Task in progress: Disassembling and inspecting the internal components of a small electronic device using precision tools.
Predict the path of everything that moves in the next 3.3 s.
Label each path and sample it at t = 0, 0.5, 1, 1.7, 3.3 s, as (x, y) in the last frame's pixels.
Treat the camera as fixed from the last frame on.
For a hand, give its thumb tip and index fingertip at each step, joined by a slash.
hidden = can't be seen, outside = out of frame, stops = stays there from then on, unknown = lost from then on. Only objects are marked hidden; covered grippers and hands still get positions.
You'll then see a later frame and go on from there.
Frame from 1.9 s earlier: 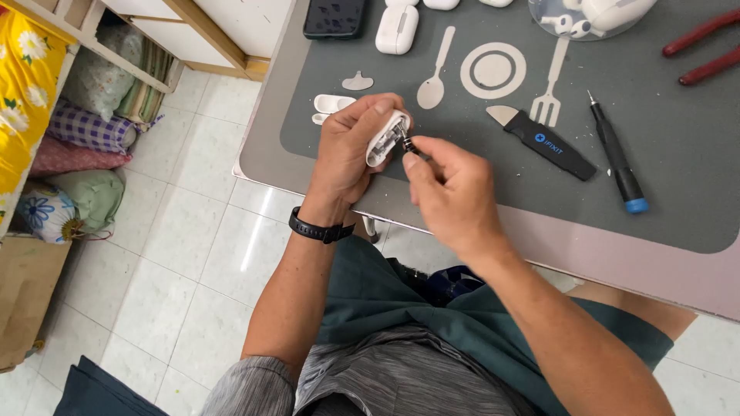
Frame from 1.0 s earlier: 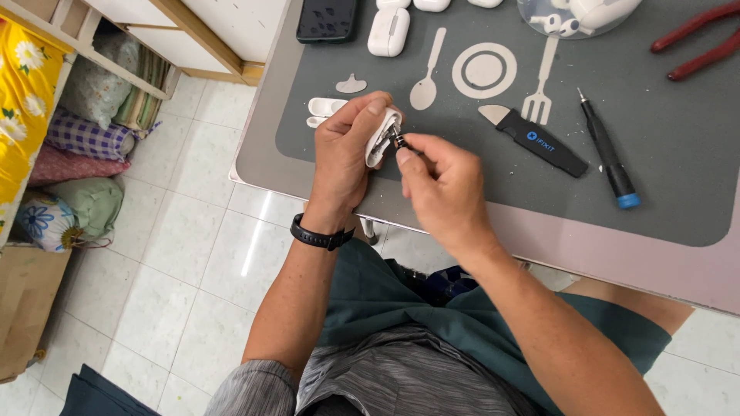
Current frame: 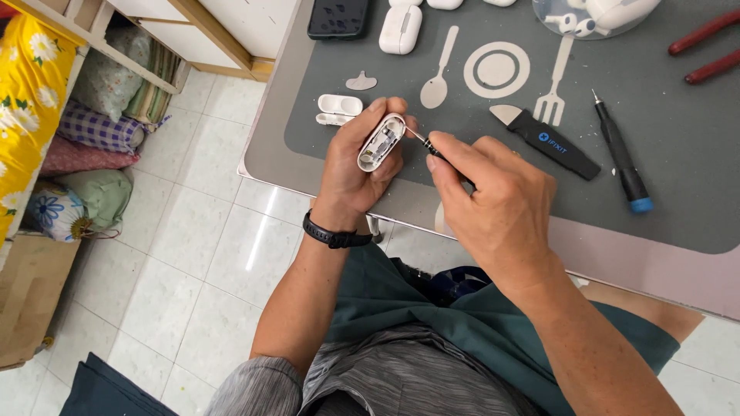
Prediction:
white earbud case outer shell: (380, 142) (403, 154) (397, 157) (421, 128) (330, 128)
internal assembly with red circuit board: (382, 144) (409, 158) (403, 165) (425, 158) (439, 137)
black precision screwdriver: (445, 159) (439, 145) (469, 172) (463, 165) (497, 149)
left hand: (379, 103)/(405, 104) (411, 118)/(428, 119) (414, 117)/(429, 139) (440, 112)/(442, 113) (315, 84)/(362, 93)
right hand: (439, 154)/(429, 137) (475, 137)/(457, 162) (457, 154)/(459, 171) (471, 157)/(467, 170) (530, 151)/(519, 142)

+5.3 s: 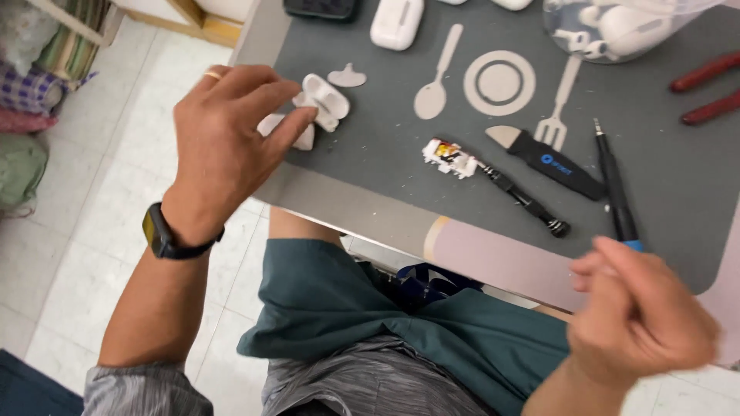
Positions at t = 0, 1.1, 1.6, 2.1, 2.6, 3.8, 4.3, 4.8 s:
internal assembly with red circuit board: (450, 158) (444, 198) (448, 194) (446, 197) (452, 192) (429, 179) (434, 172) (439, 180)
black screwdriver with blue cap: (616, 191) (616, 191) (616, 191) (616, 191) (616, 191) (674, 209) (647, 210) (606, 212)
left hand: (322, 114)/(305, 98) (436, 213)/(449, 166) (432, 196)/(447, 181) (428, 196)/(444, 178) (448, 214)/(446, 158) (425, 187)/(427, 155) (429, 186)/(431, 154) (434, 188)/(443, 161)
right hand: (613, 276)/(599, 243) (454, 214)/(462, 189) (462, 207)/(467, 182) (457, 210)/(460, 192) (455, 206)/(465, 202) (706, 257)/(705, 243) unknown

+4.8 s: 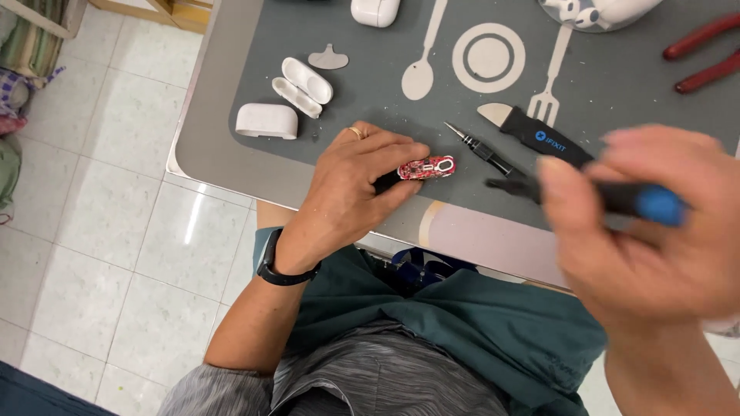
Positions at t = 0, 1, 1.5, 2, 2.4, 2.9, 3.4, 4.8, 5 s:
black precision screwdriver: (497, 161) (497, 161) (497, 161) (534, 163) (534, 213) (523, 197) (523, 203) (501, 176) (503, 167)
black screwdriver with blue cap: (595, 195) (650, 142) (608, 145) (629, 151) stops
right hand: (564, 153)/(621, 167) (617, 118)/(658, 133) (609, 161)/(617, 163) (561, 182)/(572, 183) (562, 190)/(566, 223) (543, 177)/(549, 211) (531, 182)/(540, 217) (480, 150)/(469, 137) (467, 151)/(464, 138)

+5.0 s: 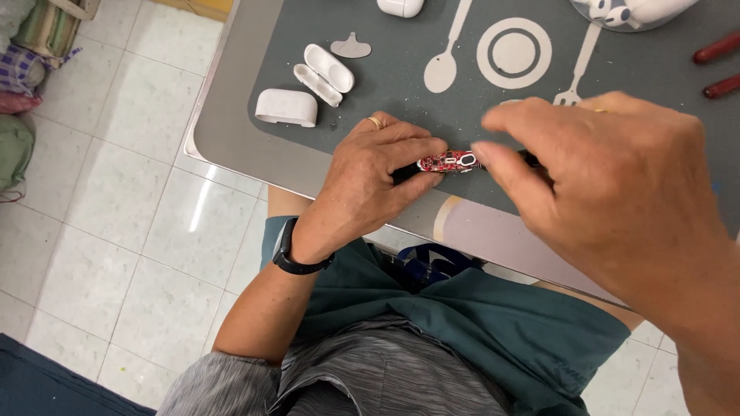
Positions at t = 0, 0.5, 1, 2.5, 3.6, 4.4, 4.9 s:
black precision screwdriver: (528, 161) (521, 159) (507, 161) (492, 164) (521, 161) (524, 168) (533, 175)
right hand: (492, 143)/(491, 129) (493, 151)/(474, 106) (507, 154)/(460, 106) (493, 152)/(490, 104) (515, 156)/(486, 101) (533, 158)/(485, 106) (556, 167)/(494, 120)

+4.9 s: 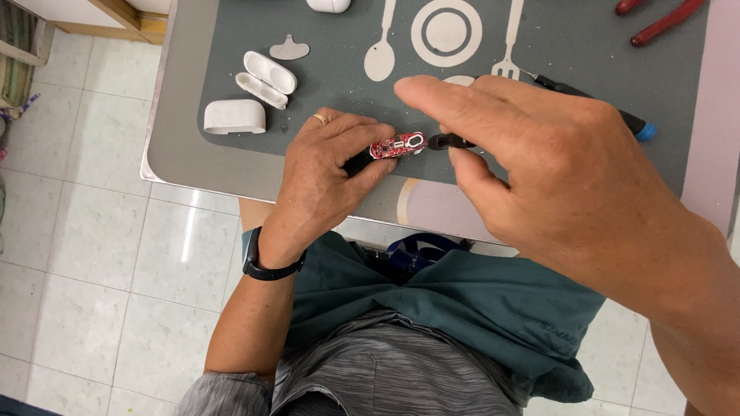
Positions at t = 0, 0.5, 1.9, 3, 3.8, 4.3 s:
internal assembly with red circuit board: (397, 146) (402, 145) (395, 147) (383, 151) (350, 172) (350, 172)
black precision screwdriver: (453, 141) (519, 77) (458, 143) hidden hidden hidden
left hand: (394, 156)/(394, 137) (426, 131)/(422, 106) (383, 158)/(380, 141) (376, 156)/(374, 143) (355, 153)/(345, 176) (357, 154)/(347, 174)
right hand: (479, 131)/(410, 95) (513, 85)/outside (455, 118)/(460, 75) (375, 121)/(391, 155) (376, 126)/(326, 144) (376, 141)/(320, 140)

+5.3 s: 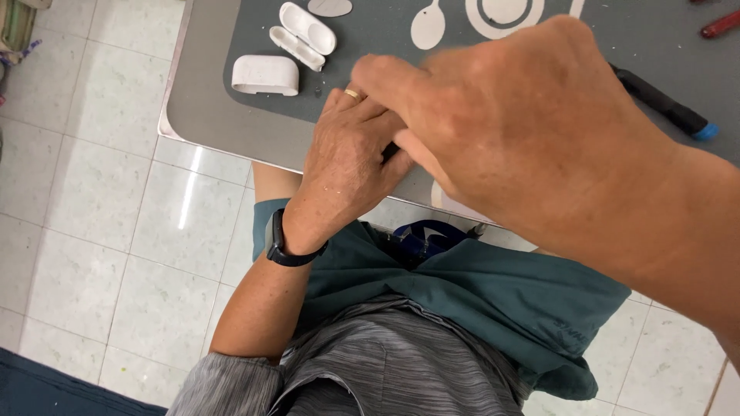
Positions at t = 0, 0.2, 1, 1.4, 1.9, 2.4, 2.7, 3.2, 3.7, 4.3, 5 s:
internal assembly with red circuit board: hidden hidden (396, 145) (417, 130) (418, 132) (445, 124) (445, 124) (445, 124) (445, 107) (441, 115) (449, 133)
black precision screwdriver: hidden hidden hidden (436, 120) (452, 121) (659, 148) (620, 180) (618, 153) (554, 138) (547, 123) (547, 123)
left hand: (416, 127)/(410, 139) (405, 129)/(408, 140) (420, 134)/(425, 123) (430, 136)/(431, 115) (428, 140)/(430, 123) (427, 96)/(424, 97) (476, 10)/outside (440, 100)/(443, 57) (446, 110)/(449, 93) (425, 92)/(434, 118) (435, 137)/(454, 117)
right hand: (429, 101)/(426, 98) (416, 121)/(420, 92) (416, 106)/(399, 74) (444, 118)/(399, 82) (468, 114)/(405, 75) (674, 131)/(685, 92) (648, 172)/(642, 155) (632, 168)/(646, 142) (571, 142)/(566, 142) (469, 115)/(471, 88) (462, 133)/(462, 109)

